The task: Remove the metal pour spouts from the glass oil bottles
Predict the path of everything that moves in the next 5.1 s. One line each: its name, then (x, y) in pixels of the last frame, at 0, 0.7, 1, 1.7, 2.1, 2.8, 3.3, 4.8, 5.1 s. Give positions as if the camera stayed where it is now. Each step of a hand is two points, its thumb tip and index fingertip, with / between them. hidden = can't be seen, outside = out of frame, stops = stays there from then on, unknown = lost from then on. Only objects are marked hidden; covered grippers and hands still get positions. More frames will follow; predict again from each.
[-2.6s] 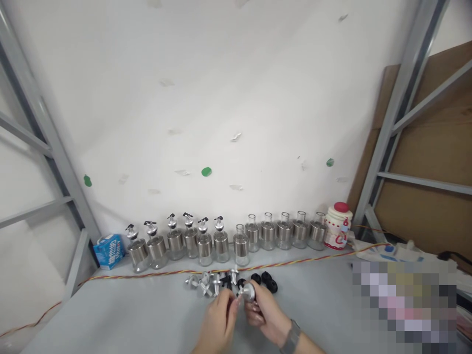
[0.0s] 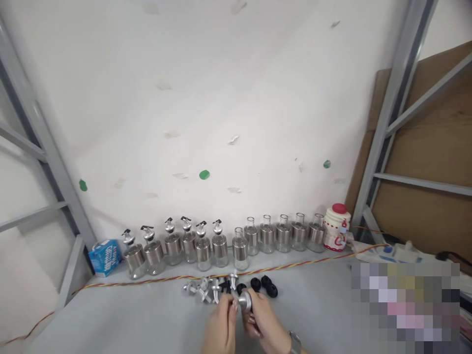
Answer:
metal pour spout: (243, 301) (246, 297) (248, 294) (251, 287) (244, 301) (236, 308) (239, 317) (216, 298) (200, 298)
left hand: (236, 302)/(239, 310) (240, 302)/(241, 320) (238, 303)/(241, 317) (223, 296)/(223, 306) (234, 304)/(234, 301) (233, 292)/(235, 324) (233, 306)/(236, 317) (213, 282)/(208, 310) (198, 287)/(196, 303)
right hand: (243, 286)/(248, 308) (245, 283)/(250, 298) (254, 273)/(260, 291) (252, 274)/(257, 290) (243, 290)/(248, 306) (240, 294)/(238, 315) (232, 295)/(239, 323) (237, 299)/(243, 303) (236, 310)/(239, 297)

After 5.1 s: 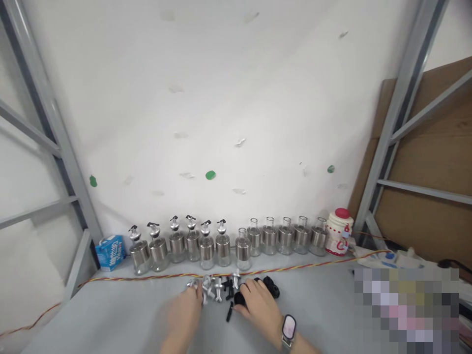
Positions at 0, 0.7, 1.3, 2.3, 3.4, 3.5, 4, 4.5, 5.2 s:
glass oil bottle with steel sleeve: (223, 249) (223, 249) (222, 247) (245, 291) (247, 295) (248, 297) (245, 326) (246, 331) (252, 329)
metal pour spout: (222, 228) (222, 228) (221, 228) (218, 282) (221, 284) (227, 269) (219, 281) (216, 289) (220, 291)
left hand: (202, 284)/(200, 300) (205, 283)/(201, 285) (204, 280)/(202, 284) (217, 284)/(211, 272) (211, 274)/(216, 284) (215, 278)/(220, 280) (207, 268)/(222, 274) (212, 272)/(221, 279) (214, 287)/(213, 271)
right hand: (239, 308)/(241, 296) (241, 255)/(243, 259) (221, 250)/(227, 233) (249, 300)/(237, 276) (254, 306)/(241, 283) (250, 312)/(240, 291) (244, 320)/(234, 332) (242, 332)/(233, 337) (251, 318)/(236, 345)

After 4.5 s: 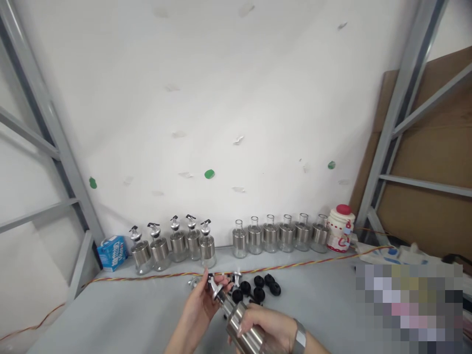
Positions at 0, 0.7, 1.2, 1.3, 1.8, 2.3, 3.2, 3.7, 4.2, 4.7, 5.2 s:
glass oil bottle with steel sleeve: (246, 329) (252, 327) (255, 328) (255, 329) (249, 322) (259, 313) (223, 245) stops
metal pour spout: (216, 288) (219, 290) (219, 291) (219, 292) (216, 286) (212, 284) (204, 281) (228, 298) (239, 293) (239, 296) (240, 302)
black rubber stopper: (221, 296) (226, 295) (226, 296) (226, 296) (220, 289) (216, 284) (208, 274) hidden hidden hidden hidden
left hand: (212, 271)/(222, 277) (215, 286)/(213, 270) (214, 289)/(214, 279) (214, 289)/(213, 279) (212, 282)/(214, 276) unknown
right hand: (243, 330)/(234, 335) (251, 316)/(237, 343) (252, 313)/(239, 345) (252, 313)/(240, 346) (248, 309)/(236, 343) (255, 302)/(243, 318) (222, 248)/(227, 234) (230, 284)/(228, 299) (239, 277)/(245, 301) (238, 278)/(240, 299) (236, 284)/(241, 300)

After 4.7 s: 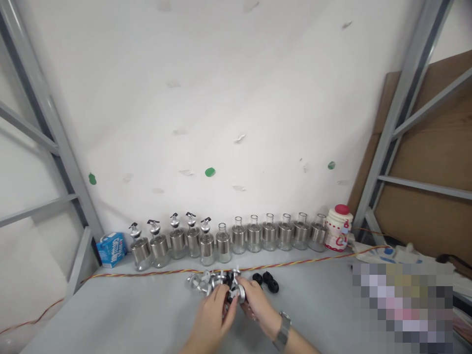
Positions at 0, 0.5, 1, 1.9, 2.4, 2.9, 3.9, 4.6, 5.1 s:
metal pour spout: (238, 293) (239, 298) (239, 292) (237, 296) (247, 284) (243, 292) (246, 276) (236, 299) (239, 305)
left hand: (233, 300)/(233, 298) (237, 305)/(237, 303) (233, 298)/(234, 300) (232, 296)/(233, 298) (215, 272)/(215, 292) (240, 300)/(235, 302) (218, 275)/(223, 291) (231, 292)/(232, 296) (232, 295)/(234, 299)
right hand: (237, 275)/(239, 295) (236, 281)/(240, 296) (236, 271)/(240, 297) (231, 282)/(230, 277) (242, 265)/(244, 278) (236, 271)/(240, 285) (244, 278)/(241, 268) (235, 275)/(232, 294) (232, 278)/(236, 305)

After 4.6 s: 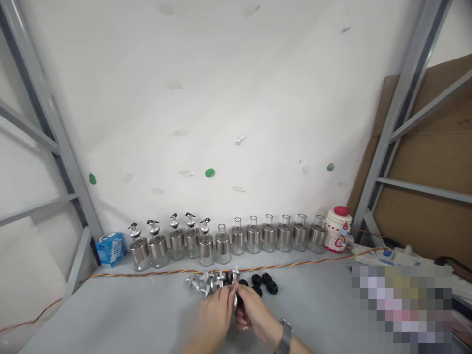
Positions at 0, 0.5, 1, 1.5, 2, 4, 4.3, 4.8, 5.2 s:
metal pour spout: (235, 300) (238, 306) (234, 302) (237, 309) (234, 313) (217, 303) (219, 294) hidden hidden
black rubber stopper: (240, 301) hidden hidden hidden (238, 312) (244, 306) (243, 305) (243, 305) hidden
glass oil bottle with steel sleeve: (206, 247) (206, 247) (206, 247) (206, 247) (206, 247) (206, 247) (206, 247) (206, 247) (217, 265)
metal pour spout: (205, 226) (205, 226) (205, 226) (205, 226) (205, 226) (205, 226) (205, 226) (205, 226) (213, 235)
left hand: (230, 293)/(231, 297) (231, 296)/(233, 300) (230, 288)/(237, 311) (235, 291)/(236, 318) (235, 289)/(232, 318) (215, 291)/(210, 290) (216, 282)/(211, 285) (209, 279)/(210, 285) (207, 279)/(209, 284)
right hand: (234, 276)/(231, 295) (231, 279)/(235, 306) (233, 284)/(232, 305) (235, 290)/(238, 308) (234, 299)/(234, 312) (237, 315)/(244, 304) (233, 289)/(238, 288) (218, 256)/(215, 246) unknown

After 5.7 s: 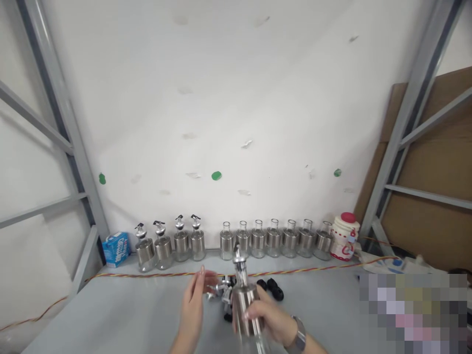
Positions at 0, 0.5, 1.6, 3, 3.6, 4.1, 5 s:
glass oil bottle with steel sleeve: (246, 310) hidden (215, 248) stops
metal pour spout: (239, 258) (221, 290) (187, 276) (216, 283) (234, 297) (236, 295) (232, 297)
left hand: (204, 271)/(214, 276) (217, 282)/(223, 279) (191, 269)/(192, 268) (215, 280)/(212, 270) (231, 298)/(229, 286) (232, 299)/(227, 283) (227, 296)/(229, 300)

